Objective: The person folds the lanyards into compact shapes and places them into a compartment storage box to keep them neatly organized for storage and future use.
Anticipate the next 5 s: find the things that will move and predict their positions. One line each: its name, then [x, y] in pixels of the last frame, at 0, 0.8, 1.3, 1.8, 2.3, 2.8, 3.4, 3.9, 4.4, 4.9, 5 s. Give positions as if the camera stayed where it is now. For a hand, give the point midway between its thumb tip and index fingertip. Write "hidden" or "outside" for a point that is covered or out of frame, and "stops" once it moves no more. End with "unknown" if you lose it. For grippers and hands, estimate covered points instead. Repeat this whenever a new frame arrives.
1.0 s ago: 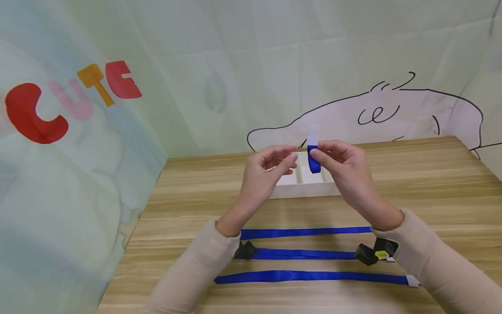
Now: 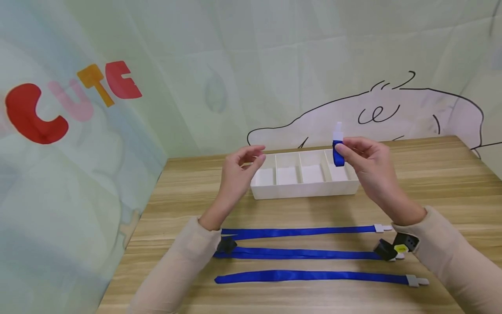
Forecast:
blue lanyard with white clip: [338, 152] [354, 151] [355, 152] [352, 155] [349, 157] [343, 161] [339, 168] [336, 172] stops
left hand: [255, 152] [242, 155] [242, 161] [243, 164] stops
right hand: [326, 146] [341, 145] [341, 147] [339, 151] [336, 153] [329, 157] [325, 166] [322, 169] [324, 169] [327, 164] [327, 164]

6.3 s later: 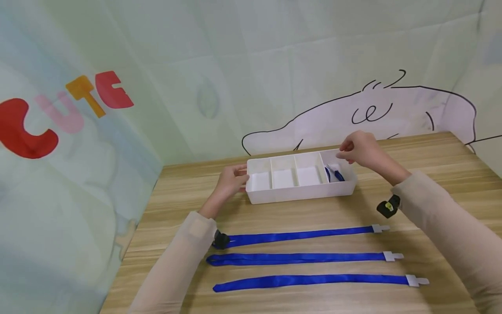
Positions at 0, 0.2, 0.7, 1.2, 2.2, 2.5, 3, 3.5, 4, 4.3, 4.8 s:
left hand: [240, 170] [240, 170] [238, 171] [231, 174] [248, 227] [253, 234] [243, 239] [225, 241] [213, 242] [210, 242] [209, 241]
right hand: [327, 155] [331, 155] [335, 159] [348, 172] [358, 215] [357, 221] [357, 227] [359, 229] stops

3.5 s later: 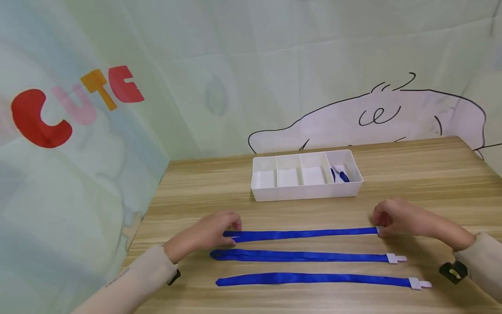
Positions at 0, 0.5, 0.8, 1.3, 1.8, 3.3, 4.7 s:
blue lanyard with white clip: [301, 234] [301, 233] [300, 233] [301, 232] [302, 233] [301, 232] [300, 217]
left hand: [229, 237] [218, 237] [215, 237] [213, 236] [214, 236] [212, 233] [206, 221]
right hand: [363, 230] [363, 229] [364, 229] [365, 230] [365, 230] [366, 229] [374, 214]

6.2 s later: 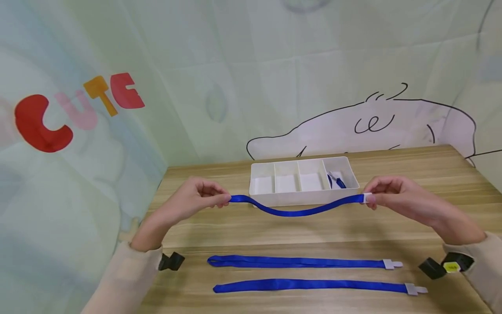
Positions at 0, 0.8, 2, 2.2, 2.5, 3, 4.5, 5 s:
blue lanyard with white clip: [297, 214] [299, 219] [303, 220] [304, 222] [307, 218] [309, 214] [296, 195] [296, 196]
left hand: [220, 198] [242, 191] [276, 188] [280, 188] [287, 188] [294, 188] [298, 176] [298, 174]
right hand: [355, 198] [342, 192] [315, 187] [312, 187] [307, 186] [304, 185] [301, 171] [301, 172]

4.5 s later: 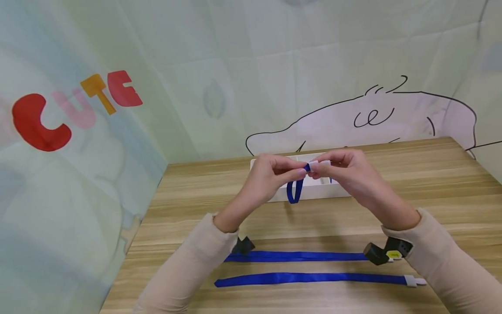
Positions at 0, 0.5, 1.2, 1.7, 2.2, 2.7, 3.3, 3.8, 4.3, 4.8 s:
blue lanyard with white clip: [295, 190] [295, 191] [295, 191] [301, 198] [308, 186] [313, 180] [323, 180] stops
left hand: [297, 170] [297, 168] [300, 170] [303, 178] [301, 182] [293, 193] [276, 191] [272, 188] [270, 188] [266, 187]
right hand: [300, 166] [299, 166] [300, 167] [304, 168] [307, 168] [325, 160] [353, 159] [362, 168] [359, 170] [358, 172]

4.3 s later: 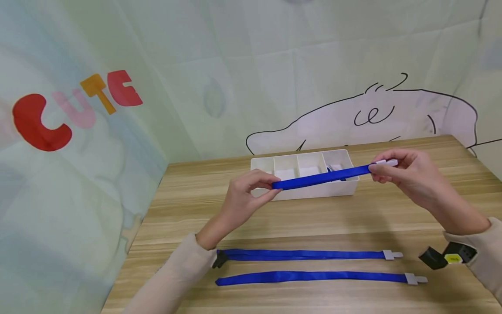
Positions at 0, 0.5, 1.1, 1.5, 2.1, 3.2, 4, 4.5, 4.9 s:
left hand: [270, 187] [266, 185] [262, 186] [260, 181] [258, 179] [258, 183] [258, 184] [260, 183] [264, 181]
right hand: [359, 169] [359, 170] [355, 172] [353, 172] [349, 174] [347, 176] [347, 178] [344, 176] [341, 176]

